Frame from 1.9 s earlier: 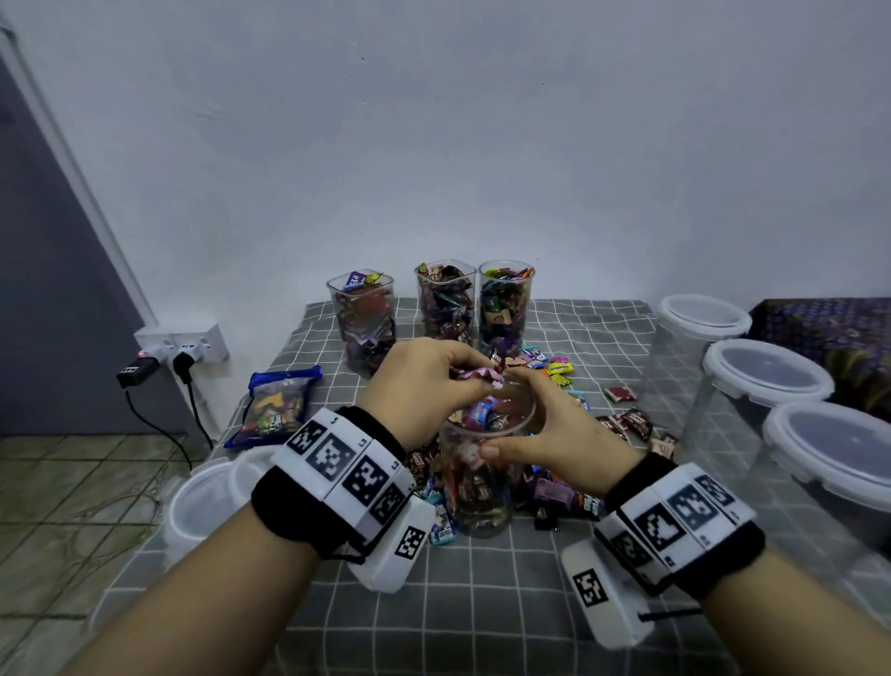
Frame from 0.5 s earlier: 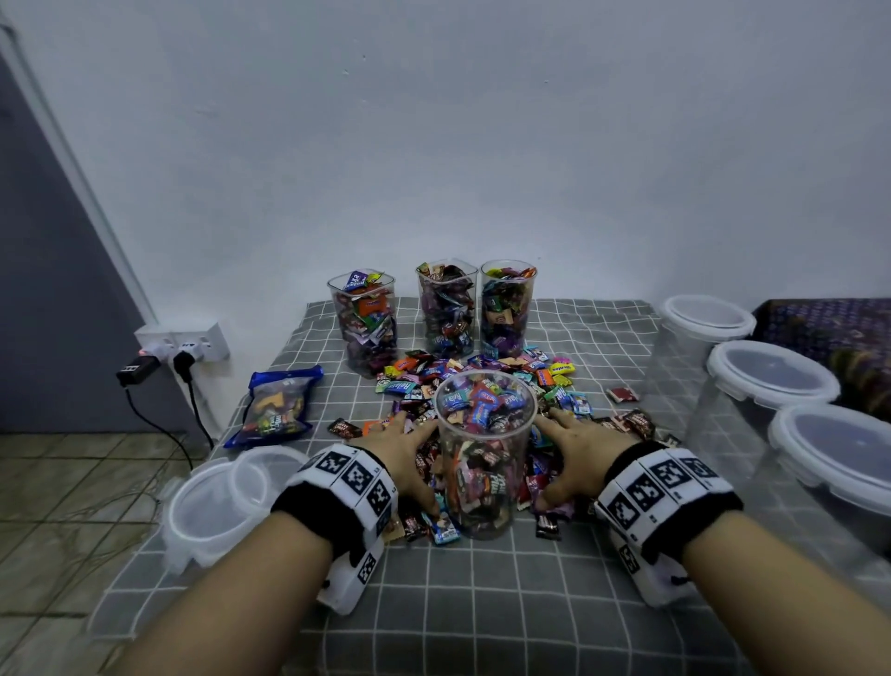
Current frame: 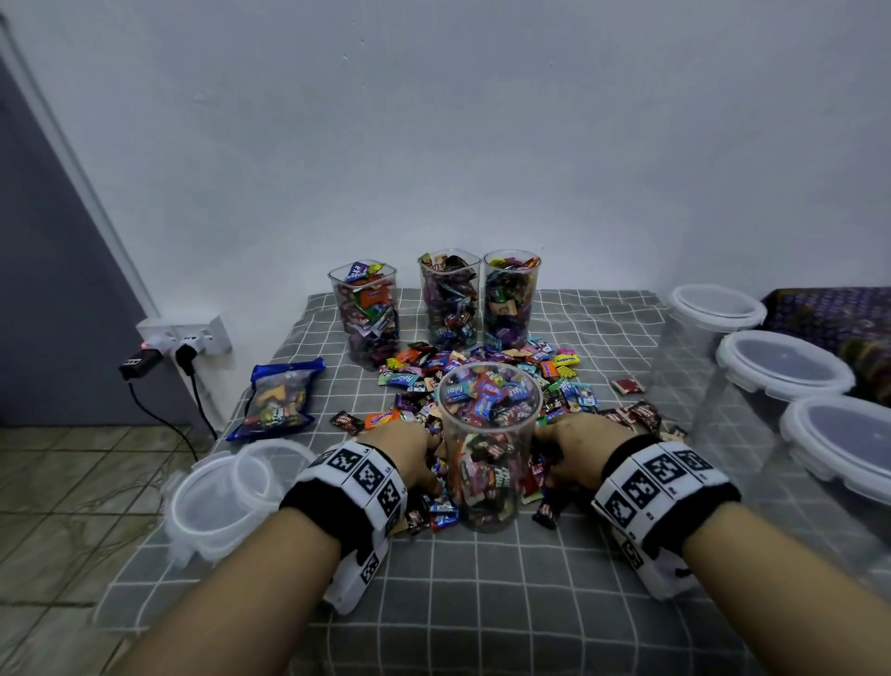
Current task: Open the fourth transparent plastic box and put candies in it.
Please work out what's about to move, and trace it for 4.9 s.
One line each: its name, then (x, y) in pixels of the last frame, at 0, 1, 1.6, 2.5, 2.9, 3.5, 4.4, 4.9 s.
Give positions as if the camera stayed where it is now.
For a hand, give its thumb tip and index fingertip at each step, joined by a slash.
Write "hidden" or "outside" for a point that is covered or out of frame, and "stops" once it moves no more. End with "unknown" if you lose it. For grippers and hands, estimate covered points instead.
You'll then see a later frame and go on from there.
handful of wrapped candies: hidden (555, 422) (553, 350) (523, 363) hidden hidden hidden hidden
handful of wrapped candies: hidden hidden hidden (420, 416) (409, 406) (452, 304) (494, 358) hidden
left hand: (438, 490)/(437, 461) (414, 427)/(415, 429) (413, 414)/(421, 410) (416, 414)/(424, 409) (411, 410)/(412, 411) (462, 313)/(472, 304) (489, 348)/(516, 341) (384, 358)/(392, 354)
right hand: (546, 475)/(518, 427) (555, 428)/(549, 420) (555, 354)/(549, 352) (486, 367)/(493, 350) (470, 453)/(498, 361) (484, 451)/(498, 362) (481, 451)/(500, 365) (576, 414)/(583, 391)

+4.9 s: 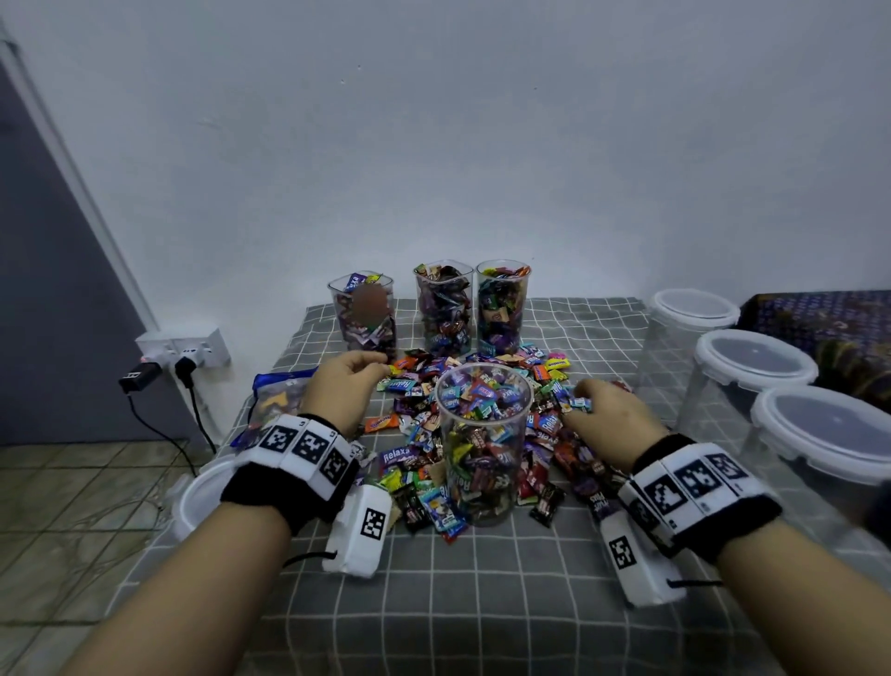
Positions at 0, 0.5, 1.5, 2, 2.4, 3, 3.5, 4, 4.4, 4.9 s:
handful of wrapped candies: hidden hidden (556, 447) (566, 416) (557, 352) (489, 359) hidden hidden hidden hidden
handful of wrapped candies: hidden hidden (420, 442) (425, 424) (425, 417) (423, 419) (413, 413) (422, 344) (476, 349) (479, 367)
left hand: (383, 363)/(391, 358) (416, 438)/(392, 444) (426, 447)/(420, 439) (429, 424)/(432, 418) (432, 418)/(431, 409) (433, 418)/(434, 407) (422, 414)/(425, 406) (420, 345)/(427, 336) (479, 353)/(488, 339) (499, 361)/(501, 344)
right hand: (565, 412)/(572, 391) (590, 443)/(604, 444) (556, 451)/(547, 442) (560, 419)/(556, 412) (554, 356)/(546, 343) (484, 364)/(475, 333) (483, 374)/(487, 331) (477, 450)/(489, 381) (474, 451)/(487, 385) (476, 450)/(493, 387)

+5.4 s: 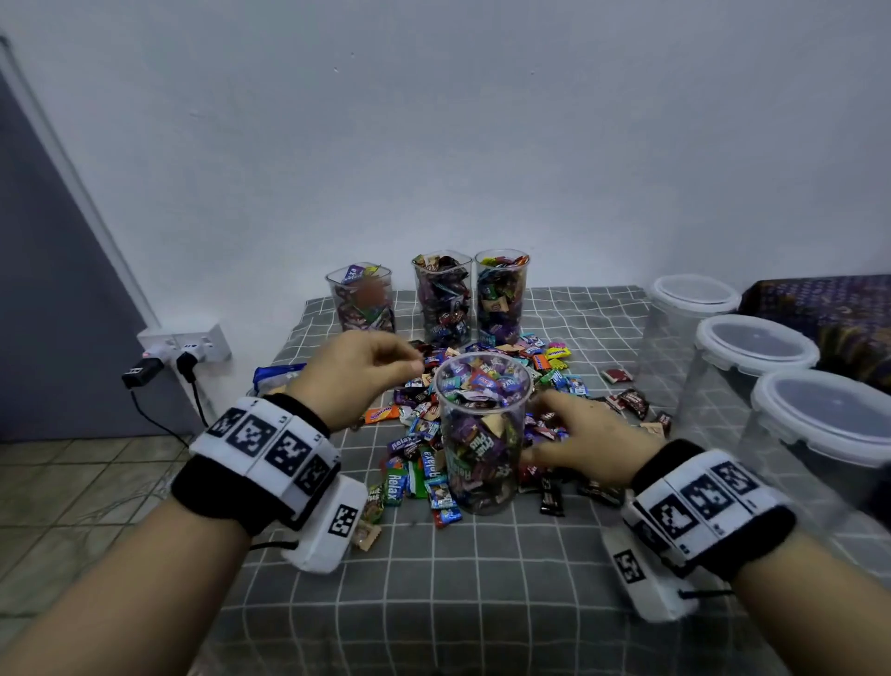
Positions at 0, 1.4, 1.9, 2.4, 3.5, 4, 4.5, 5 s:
handful of wrapped candies: hidden hidden (544, 452) (545, 456) (562, 349) (498, 345) hidden hidden
handful of wrapped candies: hidden hidden hidden hidden (424, 426) (422, 425) (411, 422) (384, 353)
left hand: (424, 360)/(429, 362) (444, 507)/(443, 439) (421, 458)/(421, 447) (415, 451)/(421, 447) (422, 426)/(419, 418) (420, 426)/(419, 419) (412, 426)/(409, 423) (398, 358)/(401, 356)
right hand: (515, 458)/(521, 419) (536, 496)/(519, 427) (546, 461)/(524, 435) (549, 480)/(531, 436) (555, 336)/(551, 330) (487, 350)/(477, 332) (464, 392)/(490, 311) (470, 433)/(490, 351)

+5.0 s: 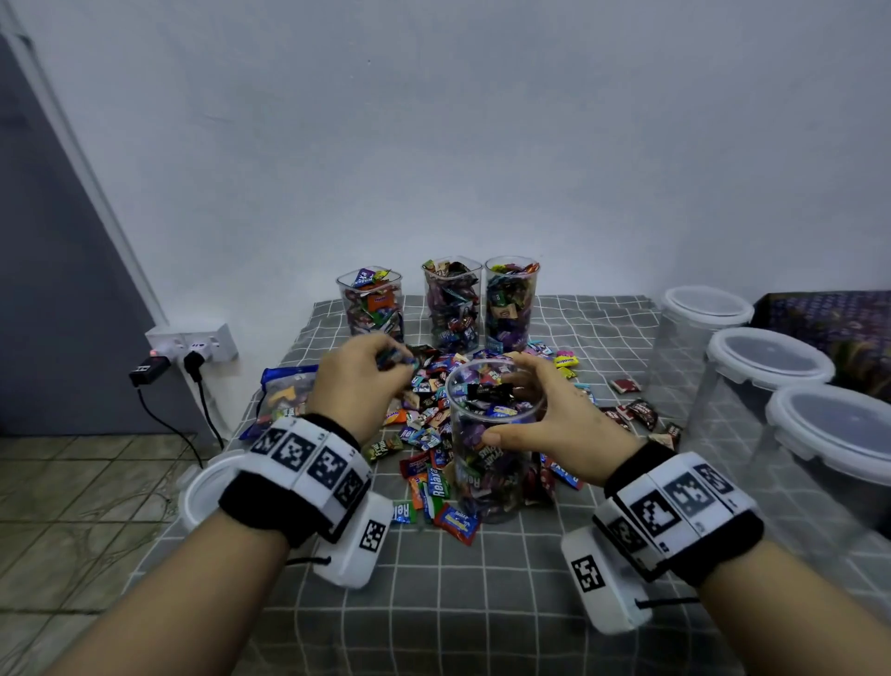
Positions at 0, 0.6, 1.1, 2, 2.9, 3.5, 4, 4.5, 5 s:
handful of wrapped candies: (395, 357) (484, 351) (496, 354) hidden hidden hidden hidden hidden hidden
handful of wrapped candies: hidden hidden hidden hidden hidden (553, 423) (565, 408) (516, 328) (482, 368)
left hand: (409, 363)/(413, 361) (505, 360)/(506, 348) (499, 342)/(509, 336) (428, 407)/(409, 395) (447, 431)/(413, 386) (422, 432)/(431, 436) (419, 417)/(423, 418) (418, 408)/(423, 412) (419, 407)/(424, 411)
right hand: (483, 440)/(501, 357) (476, 438)/(506, 354) (480, 436)/(504, 355) (590, 414)/(626, 399) (544, 450)/(552, 398) (554, 428)/(550, 430) (554, 415)/(563, 412) (502, 321)/(510, 321) (475, 355)/(483, 361)

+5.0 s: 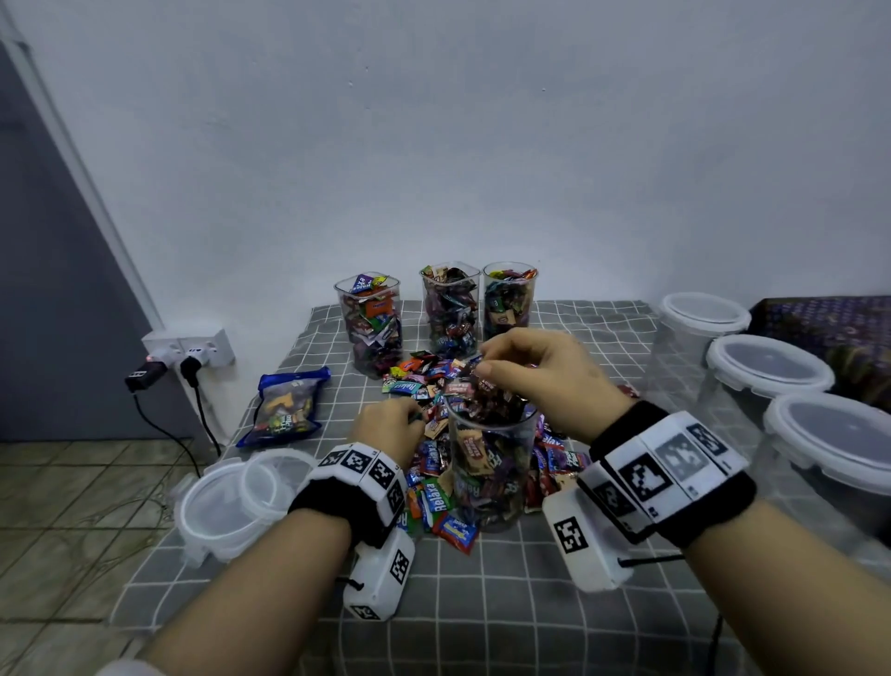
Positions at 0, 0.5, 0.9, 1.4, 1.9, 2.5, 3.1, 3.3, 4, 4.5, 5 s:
handful of wrapped candies: (480, 376) (492, 398) hidden hidden hidden hidden hidden hidden hidden hidden hidden
handful of wrapped candies: (418, 414) (407, 366) (494, 372) (506, 401) (499, 405) stops
handful of wrapped candies: hidden hidden hidden hidden hidden hidden hidden hidden (553, 433) (568, 404) (515, 339)
handful of wrapped candies: hidden hidden hidden hidden hidden hidden hidden hidden hidden (425, 398) (422, 370)
left hand: (418, 414)/(422, 417) (412, 371)/(423, 373) (492, 364)/(500, 368) (513, 378)/(521, 374) (473, 341)/(489, 330) (413, 422)/(420, 405) (445, 463)/(442, 451) (441, 453)/(430, 459) (431, 421)/(425, 435) (423, 400)/(422, 411) (418, 375)/(420, 387)
right hand: (474, 364)/(481, 370) (490, 451)/(501, 368) (484, 460)/(491, 384) (488, 456)/(497, 383) (490, 461)/(494, 380) (522, 453)/(532, 401) (522, 491)/(513, 440) (533, 468)/(525, 450) (559, 432)/(541, 426) (567, 397)/(551, 386) (509, 325)/(495, 311)

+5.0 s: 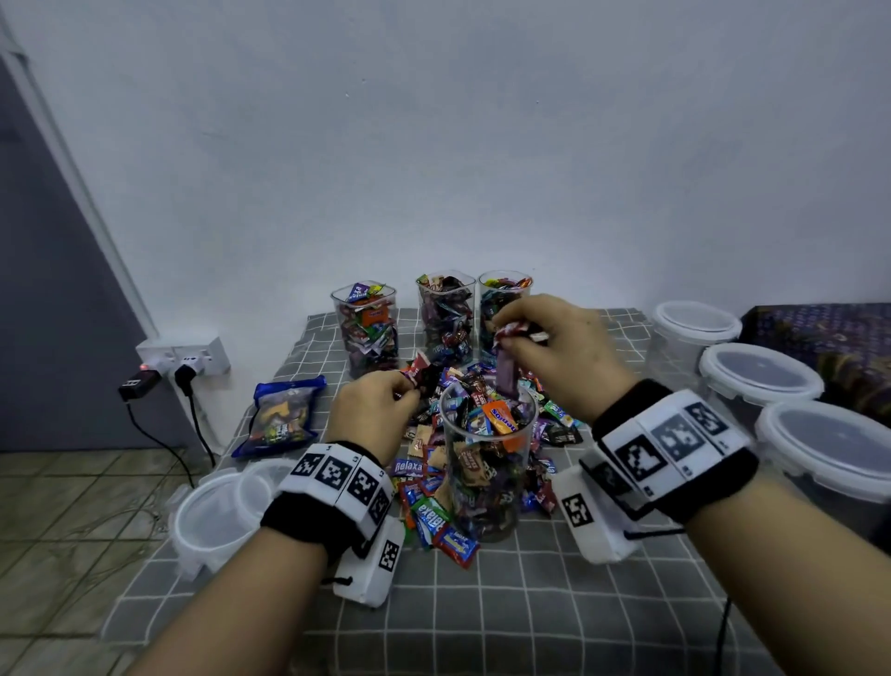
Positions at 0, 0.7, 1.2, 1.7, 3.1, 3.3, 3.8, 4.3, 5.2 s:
handful of wrapped candies: (511, 348) (490, 388) (509, 394) hidden hidden hidden hidden hidden hidden
handful of wrapped candies: (419, 379) (425, 381) (459, 386) (477, 390) hidden hidden hidden hidden hidden
left hand: (415, 385)/(417, 396) (421, 385)/(420, 399) (462, 386)/(460, 385) (468, 367)/(472, 361) (486, 407)/(489, 410) (508, 407)/(517, 412) (457, 362)/(479, 360) (424, 500)/(435, 449) (433, 476)/(440, 467)
right hand: (505, 335)/(490, 321) (487, 386)/(479, 369) (485, 437)/(513, 350) (482, 441)/(511, 358) (487, 441)/(495, 393) (488, 443)/(496, 395) (510, 471)/(501, 405) (571, 505)/(566, 449) (570, 477)/(557, 467)

